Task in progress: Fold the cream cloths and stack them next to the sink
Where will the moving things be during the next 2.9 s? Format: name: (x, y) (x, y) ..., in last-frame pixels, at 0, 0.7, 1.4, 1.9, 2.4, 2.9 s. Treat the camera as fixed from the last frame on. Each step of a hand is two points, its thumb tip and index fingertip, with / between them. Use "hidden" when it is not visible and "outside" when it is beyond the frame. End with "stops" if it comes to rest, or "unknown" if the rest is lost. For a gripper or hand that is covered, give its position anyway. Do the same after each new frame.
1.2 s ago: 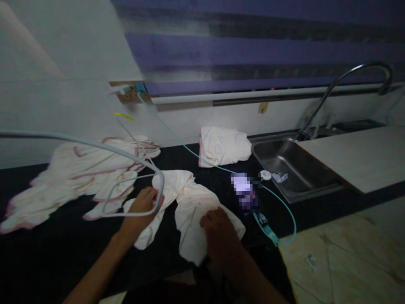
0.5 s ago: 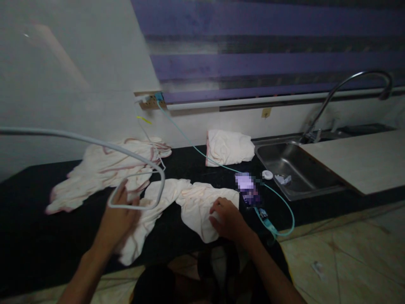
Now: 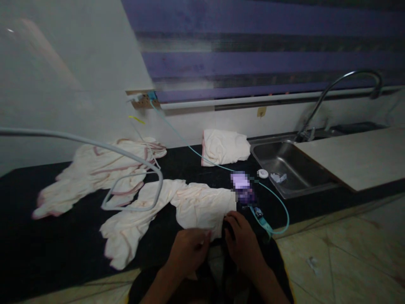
long cream cloth: (173, 199) (174, 197) (175, 191) (175, 194) stops
left hand: (208, 235)/(202, 247) (209, 210)/(209, 214) (234, 179)/(229, 172) (197, 206)/(196, 207) (194, 212)/(206, 211) unknown
right hand: (230, 230)/(223, 222) (225, 240)/(222, 223) (228, 250)/(220, 229) (227, 236)/(221, 236) (209, 201)/(201, 196) (207, 204)/(198, 199)

